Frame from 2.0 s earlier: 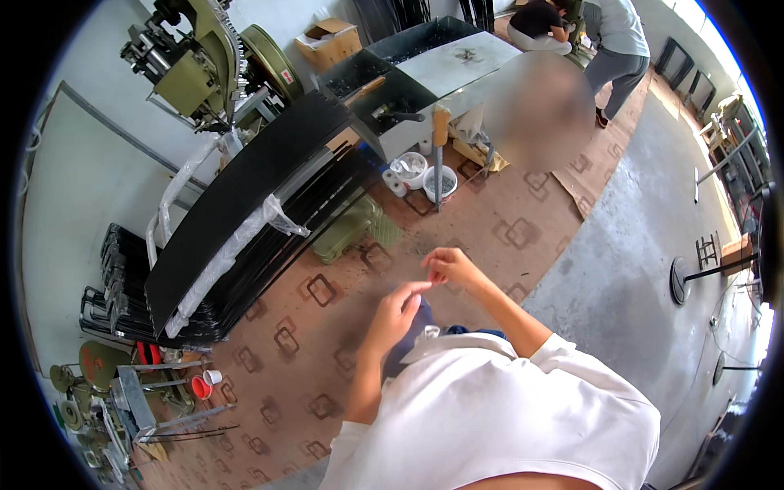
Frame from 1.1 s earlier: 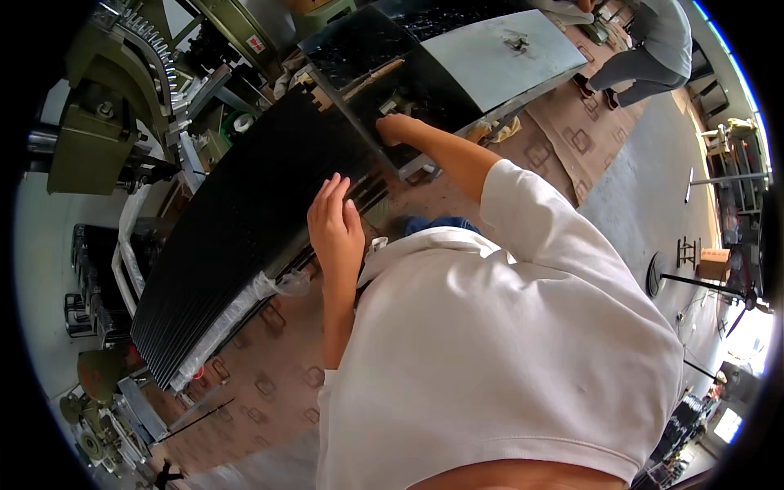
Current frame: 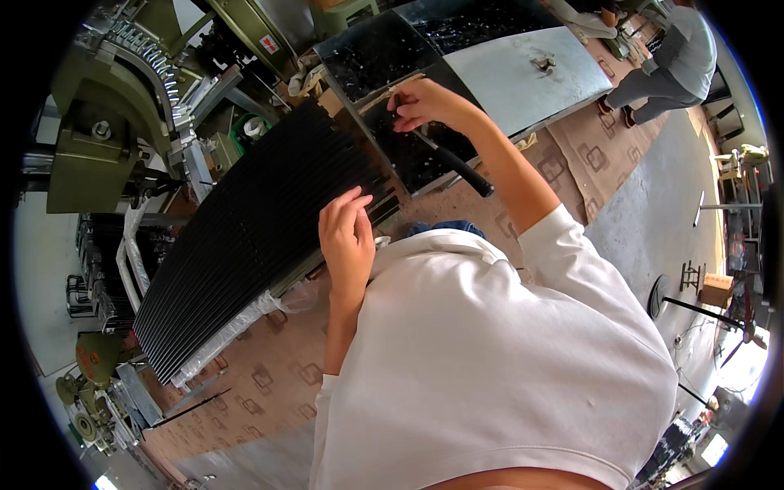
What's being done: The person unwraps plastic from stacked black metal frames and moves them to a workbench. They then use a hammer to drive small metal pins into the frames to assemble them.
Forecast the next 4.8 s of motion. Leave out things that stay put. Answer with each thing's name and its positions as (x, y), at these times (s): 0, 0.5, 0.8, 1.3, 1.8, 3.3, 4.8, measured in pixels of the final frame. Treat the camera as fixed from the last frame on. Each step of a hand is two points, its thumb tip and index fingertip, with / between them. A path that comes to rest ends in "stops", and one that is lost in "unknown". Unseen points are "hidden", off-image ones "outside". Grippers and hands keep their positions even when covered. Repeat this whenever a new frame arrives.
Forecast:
long black metal tube: hidden hidden hidden hidden hidden (230, 171) (213, 177)
small black plastic end fitting: (397, 103) (381, 134) (372, 159) (366, 172) (362, 175) (335, 87) (301, 68)
left hand: (363, 208)/(369, 198) (349, 191)/(354, 178) (360, 172)/(366, 158) (360, 177)/(356, 178) (354, 176)/(354, 178) (314, 94)/(315, 95) (191, 214)/(190, 210)
right hand: (401, 113)/(395, 112) (386, 139)/(378, 133) (376, 159)/(370, 154) (372, 169)/(359, 167) (366, 181)/(367, 171) (336, 88)/(330, 87) (301, 74)/(297, 75)

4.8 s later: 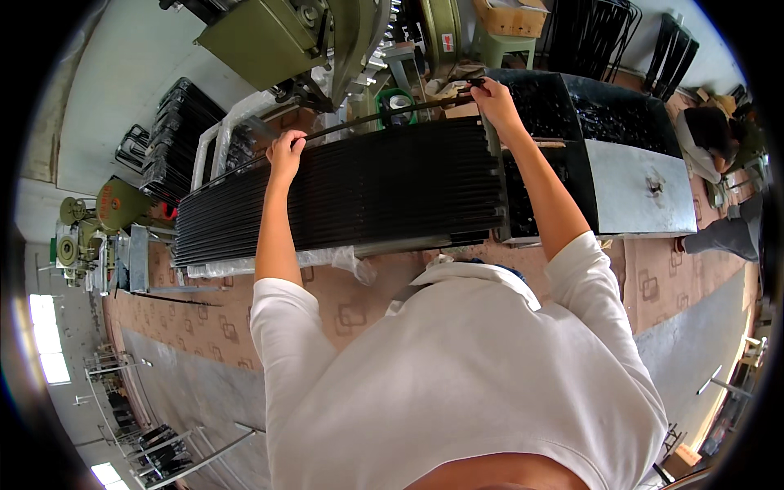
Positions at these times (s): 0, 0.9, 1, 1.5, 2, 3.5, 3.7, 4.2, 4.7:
long black metal tube: (349, 124) (339, 124) (342, 126) (343, 129) (341, 127) (338, 132) (335, 130) (331, 131) (324, 134)
small black plastic end fitting: (475, 82) (468, 85) (469, 92) (487, 103) (480, 103) (480, 105) (480, 107) (477, 105) (467, 109)
left hand: (305, 141)/(305, 137) (303, 137)/(304, 134) (301, 138)/(302, 134) (455, 106)/(457, 93) (460, 108)/(463, 101) (473, 108)/(468, 102) (474, 109)/(469, 103) (463, 107)/(460, 98) (455, 107)/(453, 104)
right hand: (473, 87)/(468, 86) (464, 90)/(460, 91) (465, 96)/(461, 98) (484, 108)/(478, 105) (481, 108)/(480, 101) (524, 154)/(512, 160) (532, 154)/(520, 155) (525, 156)/(513, 154) (522, 150)/(510, 154)

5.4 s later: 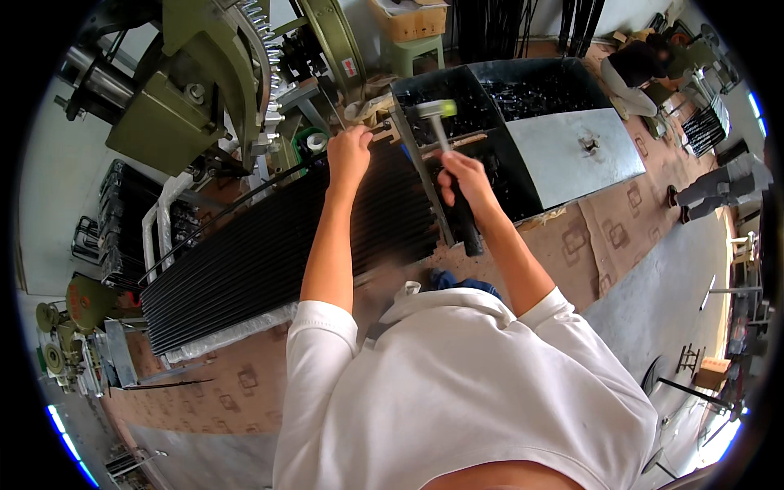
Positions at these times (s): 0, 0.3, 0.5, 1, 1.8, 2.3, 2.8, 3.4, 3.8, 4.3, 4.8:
mallet with black grip and yellow-green tip: (453, 179) (451, 182) (473, 175) (482, 219) stops
grey sheet-metal bin lid: (576, 152) (576, 152) (576, 152) (576, 152) (567, 132) (529, 88) (535, 86) stops
long black metal tube: (254, 192) (252, 195) (253, 193) (256, 190) (246, 201) (242, 203) (252, 196) (265, 181) (253, 189) stops
small black plastic end fitting: (383, 126) (380, 128) (380, 128) (371, 131) (363, 136) (362, 137) (364, 133) (374, 131) (383, 129) stops
short flat black metal link: hidden hidden hidden hidden hidden hidden hidden (582, 147) (476, 139) (376, 182) (332, 179)
left hand: (370, 133)/(367, 132) (369, 133)/(366, 132) (371, 132)/(368, 130) (363, 135)/(362, 132) (359, 139)/(356, 135) (356, 139)/(354, 137) (356, 138)/(353, 134) (362, 134)/(361, 129) (423, 163)/(424, 150) (384, 206)/(375, 195) (297, 241)/(292, 229)
right hand: (447, 153)/(437, 156) (444, 158)/(433, 161) (467, 150)/(456, 153) (468, 197)/(472, 209) (586, 122)/(587, 123) (537, 77)/(541, 79) (533, 190)/(537, 187) (593, 131)/(586, 133) (490, 130)/(485, 126) (380, 176)/(380, 177) (349, 187)/(351, 196)

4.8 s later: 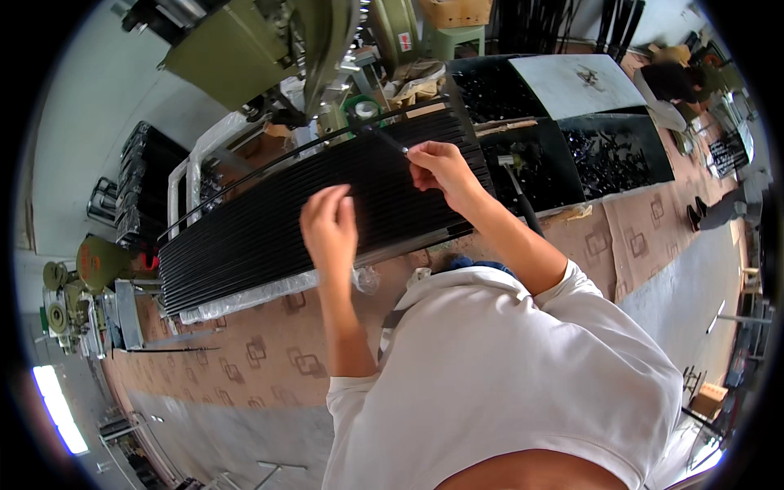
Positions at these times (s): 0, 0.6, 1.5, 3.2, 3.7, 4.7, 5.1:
long black metal tube: (290, 154) (290, 154) (297, 147) (308, 134) (277, 140) (245, 123) (245, 123)
small black plastic end fitting: (440, 99) (440, 99) (437, 101) (459, 75) (442, 72) hidden hidden
short flat black metal link: (391, 141) (336, 136) (349, 129) (372, 111) hidden hidden hidden
left hand: (347, 200)/(342, 188) (302, 204)/(285, 190) (255, 190)/(241, 182) (243, 197)/(238, 191) (219, 189)/(219, 178) (235, 176)/(237, 175) (233, 174)/(235, 175)
right hand: (407, 151)/(408, 161) (342, 131)/(355, 139) (355, 132)/(361, 140) (384, 116)/(380, 122) (384, 91)/(385, 93) (360, 111)/(362, 113) (356, 109)/(360, 111)

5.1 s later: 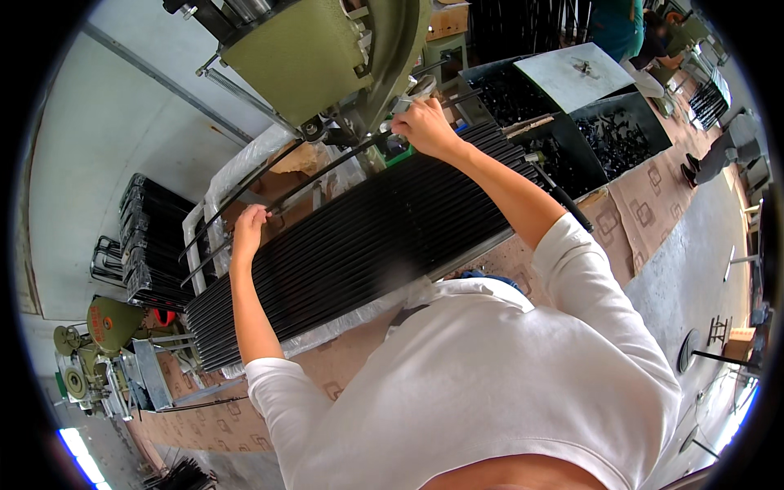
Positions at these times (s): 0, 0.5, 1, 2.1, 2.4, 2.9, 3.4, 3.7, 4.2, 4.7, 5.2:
long black metal tube: (325, 170) (327, 173) (321, 182) (354, 168) (356, 168) (350, 167) (342, 171) (347, 171) (349, 169) (370, 159) (381, 156)
small black plastic end fitting: hidden hidden hidden hidden (544, 130) (484, 115) (491, 119) (489, 117) stops
left hand: (262, 209)/(264, 210) (264, 212)/(266, 212) (267, 213)/(268, 212) (499, 121)/(496, 101) (477, 125)/(472, 104) (479, 121)/(481, 107) (479, 129)/(489, 111) (481, 130)/(487, 112) (480, 126)/(483, 112) (481, 121)/(484, 107) (479, 114)/(476, 110)
right hand: (395, 126)/(397, 128) (400, 133)/(400, 134) (400, 142)/(399, 143) (562, 163)/(559, 161) (550, 117)/(546, 119) (493, 115)/(489, 106) (497, 118)/(491, 104) (495, 117)/(489, 108) (494, 118)/(487, 109) (491, 116)/(494, 106) (490, 115)/(486, 111)

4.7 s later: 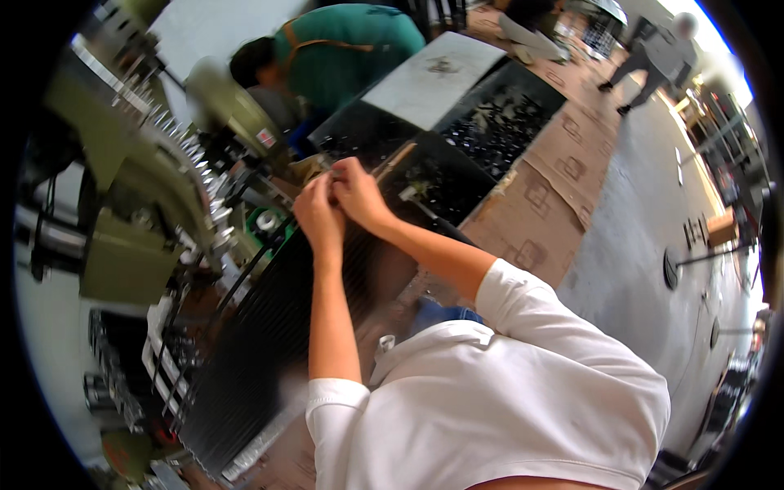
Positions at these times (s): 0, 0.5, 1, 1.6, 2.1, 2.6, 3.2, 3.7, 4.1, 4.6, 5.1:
mallet with black grip and yellow-green tip: (443, 224) (443, 224) (443, 224) hidden hidden (448, 222) (413, 202) (416, 198) (403, 216) (407, 212) (406, 207)
long black metal tube: (236, 284) (247, 275) (237, 285) (225, 300) (218, 308) (215, 313) (220, 305) stops
small black plastic end fitting: (334, 184) (331, 185) (326, 183) (325, 168) (331, 164) (333, 177) stops
right hand: (339, 181)/(338, 169) (337, 180)/(332, 177) (331, 185)/(328, 176) (326, 174)/(332, 178) (331, 171)/(330, 176) (438, 215)/(451, 212) (413, 186)/(403, 195) (413, 181)/(403, 187) (399, 202)/(392, 210) (404, 194)/(396, 200) (404, 193)/(395, 199)

